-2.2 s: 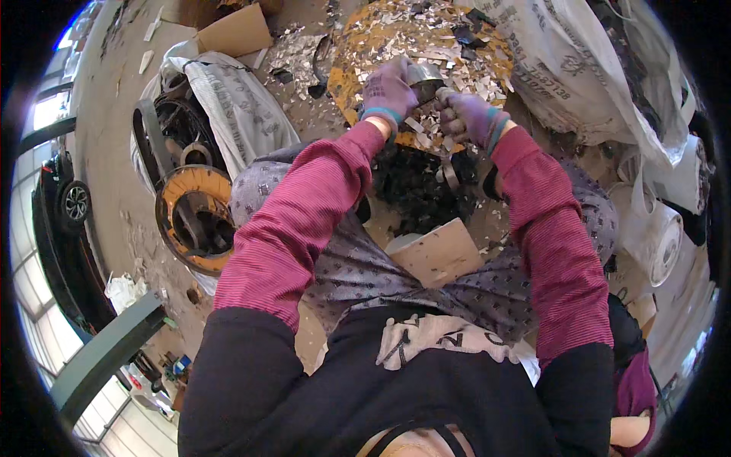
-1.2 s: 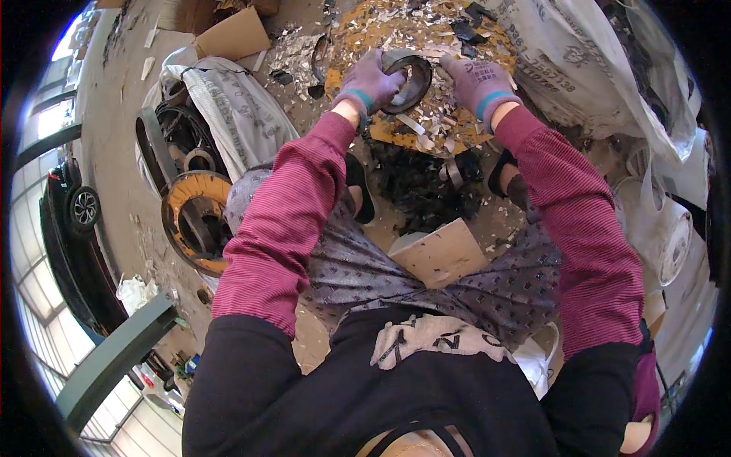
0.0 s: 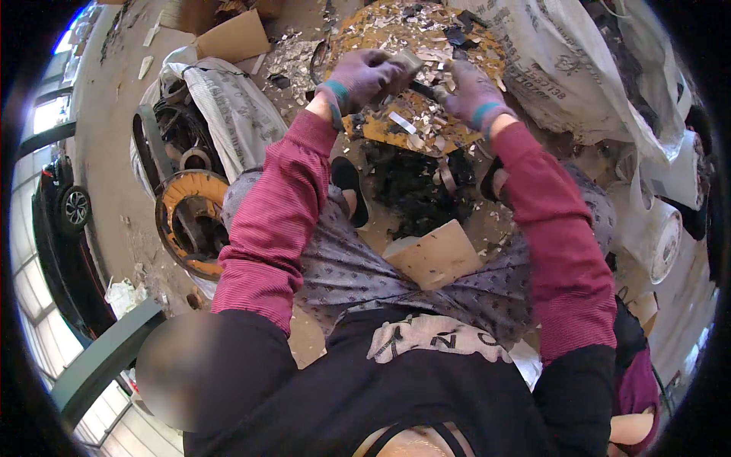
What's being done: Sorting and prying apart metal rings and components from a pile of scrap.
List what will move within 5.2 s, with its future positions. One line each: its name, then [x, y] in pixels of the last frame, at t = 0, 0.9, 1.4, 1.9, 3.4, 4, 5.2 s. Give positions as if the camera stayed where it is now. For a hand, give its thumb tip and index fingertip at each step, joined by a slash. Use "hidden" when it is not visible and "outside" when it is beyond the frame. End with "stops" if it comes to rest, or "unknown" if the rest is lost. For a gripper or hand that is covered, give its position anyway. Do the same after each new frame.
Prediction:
metal ring: [399, 73] [572, 190] [589, 176] [563, 164] [556, 165] [537, 172] [556, 170]
left hand: [399, 69]/[398, 64] [388, 71]/[387, 59] [409, 79]/[406, 71] [406, 83]/[400, 78] [419, 80]/[418, 74] stops
right hand: [439, 90]/[446, 65] [573, 195]/[575, 183] [567, 188]/[582, 180] [549, 175]/[558, 163] [560, 178]/[565, 168] [540, 190]/[545, 180] [579, 180]/[570, 169]

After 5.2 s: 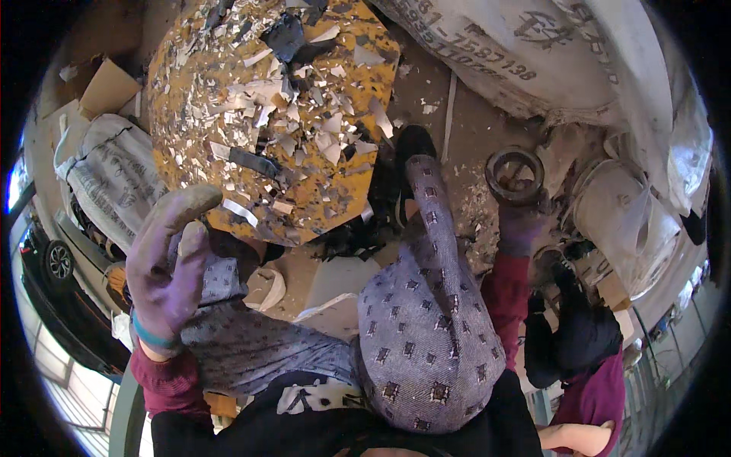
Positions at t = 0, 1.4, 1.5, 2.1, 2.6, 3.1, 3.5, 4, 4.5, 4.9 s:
metal ring: [515, 175] [526, 171] [502, 176] [505, 172] [571, 213] [167, 330] [103, 250] [145, 218] [165, 208] [191, 218]
small blade with dark handle: [248, 160] [248, 160] [248, 160] [248, 160] [244, 156] [241, 153] [239, 151] [246, 139] [243, 118] [163, 204]
left hand: [197, 235]/[202, 197] [192, 243]/[197, 212] [200, 233]/[205, 200] [199, 243]/[202, 212] [204, 262]/[206, 223] [71, 348]/[104, 359] [83, 253]/[90, 222] [122, 217]/[127, 183] [124, 198]/[134, 172] [154, 199]/[163, 172]
right hand: [549, 191]/[537, 174] [514, 176]/[527, 169] [500, 181]/[509, 171] [502, 181]/[523, 163] [576, 249]/[656, 194] [210, 268]/[171, 191] [273, 168]/[272, 147] [268, 159]/[272, 133] [259, 151]/[267, 117] [229, 219]/[174, 198]

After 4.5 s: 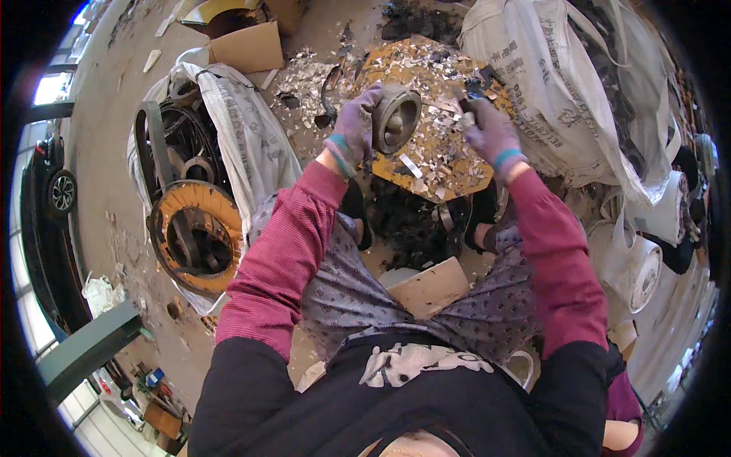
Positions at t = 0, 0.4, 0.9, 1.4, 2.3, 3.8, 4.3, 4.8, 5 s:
metal ring: [395, 120] [416, 133] [434, 141] [421, 139] [430, 133] [444, 122] [438, 121] [419, 121] [417, 128]
small blade with dark handle: [466, 106] [452, 105] [459, 115] [447, 123] [445, 120] hidden hidden hidden hidden
left hand: [374, 93]/[384, 89] [405, 107]/[413, 101] [433, 138]/[438, 114] [422, 137]/[418, 120] [442, 106]/[423, 126] [446, 100]/[430, 124] [445, 122]/[444, 120] [423, 109]/[427, 107] [413, 101]/[419, 105]
right hand: [465, 124]/[469, 113] [473, 131]/[466, 105] [481, 142]/[468, 114] [462, 144]/[455, 132] [463, 141]/[457, 126] [472, 122]/[470, 117] [467, 130]/[459, 118] [483, 146]/[476, 134] [483, 138]/[485, 135]

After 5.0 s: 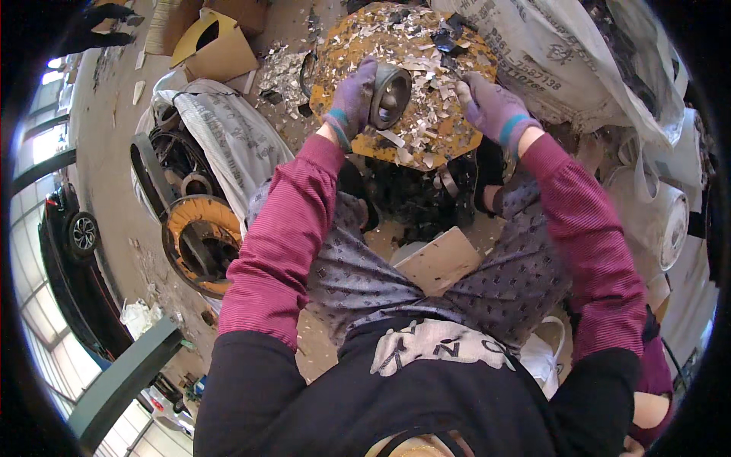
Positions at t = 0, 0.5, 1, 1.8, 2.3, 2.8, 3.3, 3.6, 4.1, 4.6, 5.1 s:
metal ring: [388, 96] [386, 100] [389, 100] [395, 101] [400, 100] [404, 99] [417, 97] [410, 97] [403, 100] [403, 103] [397, 107]
small blade with dark handle: hidden [420, 84] [422, 80] [415, 80] [425, 78] [427, 98] [432, 77] [429, 76] [424, 83] [425, 88] [408, 81]
left hand: [375, 69]/[386, 72] [375, 80]/[381, 72] [370, 71]/[378, 75] [404, 93]/[375, 82] [390, 65]/[388, 82] [396, 76]/[399, 84] [406, 77]/[397, 95] [404, 69]/[400, 96] [389, 68]/[395, 94] [391, 75]/[391, 100] [395, 76]/[387, 98]
right hand: [461, 93]/[465, 89] [448, 98]/[432, 82] [450, 99]/[436, 83] [441, 95]/[421, 79] [448, 84]/[439, 77] [431, 110]/[428, 102] [448, 98]/[441, 85] [445, 89]/[442, 82] [438, 101]/[437, 94] [441, 107]/[440, 100] [438, 104]/[426, 87]

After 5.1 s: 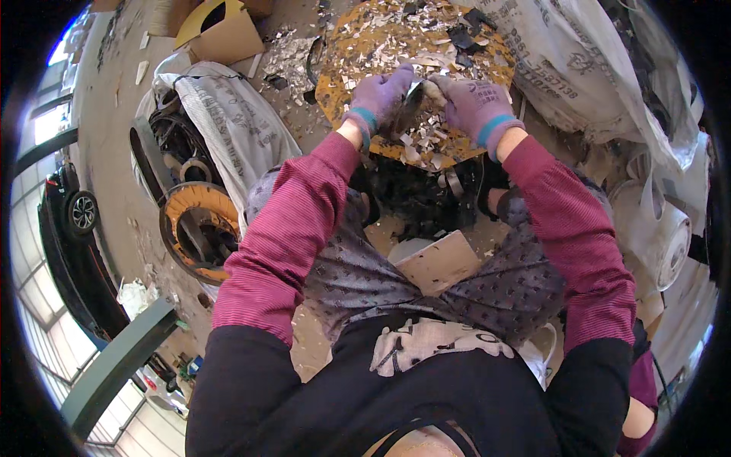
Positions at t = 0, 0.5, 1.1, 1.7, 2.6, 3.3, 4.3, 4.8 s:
metal ring: [410, 104] [388, 80] [403, 88] [401, 95] [401, 95] hidden hidden hidden
small blade with dark handle: [424, 79] [459, 91] hidden hidden hidden hidden hidden hidden
left hand: [410, 73]/[400, 94] [386, 55]/[386, 77] [428, 118]/[410, 104] [332, 80]/[334, 75] [224, 184]/[223, 166] [129, 304]/[140, 298] [70, 135]/[78, 139] [79, 140]/[86, 146]
right hand: [453, 106]/[442, 87] [471, 103]/[470, 92] [550, 109]/[553, 88] [544, 96]/[547, 75] [497, 104]/[500, 89] unknown

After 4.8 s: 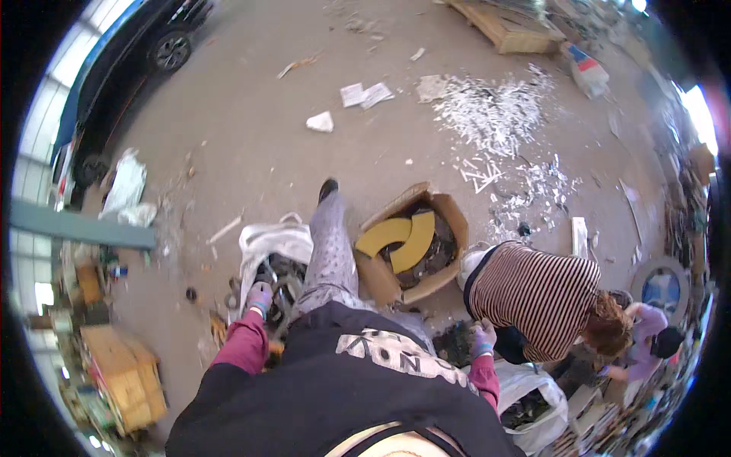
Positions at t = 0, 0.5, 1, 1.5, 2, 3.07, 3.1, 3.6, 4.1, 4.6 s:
left hand: [264, 284]/[264, 287] [282, 178]/[280, 186] [330, 70]/[327, 77] [352, 70]/[347, 76] [450, 38]/[446, 41] [588, 74]/[582, 75] [600, 76]/[594, 77] [622, 87]/[617, 88] [612, 80]/[608, 83] [621, 68]/[619, 71]
right hand: [477, 326]/[482, 319] [441, 266]/[453, 266] [421, 258]/[432, 267] [497, 153]/[498, 159] [531, 155]/[529, 158] [640, 163]/[639, 168] [640, 168]/[640, 175] [657, 179]/[656, 179] [663, 129]/[662, 129] [657, 119]/[657, 121]

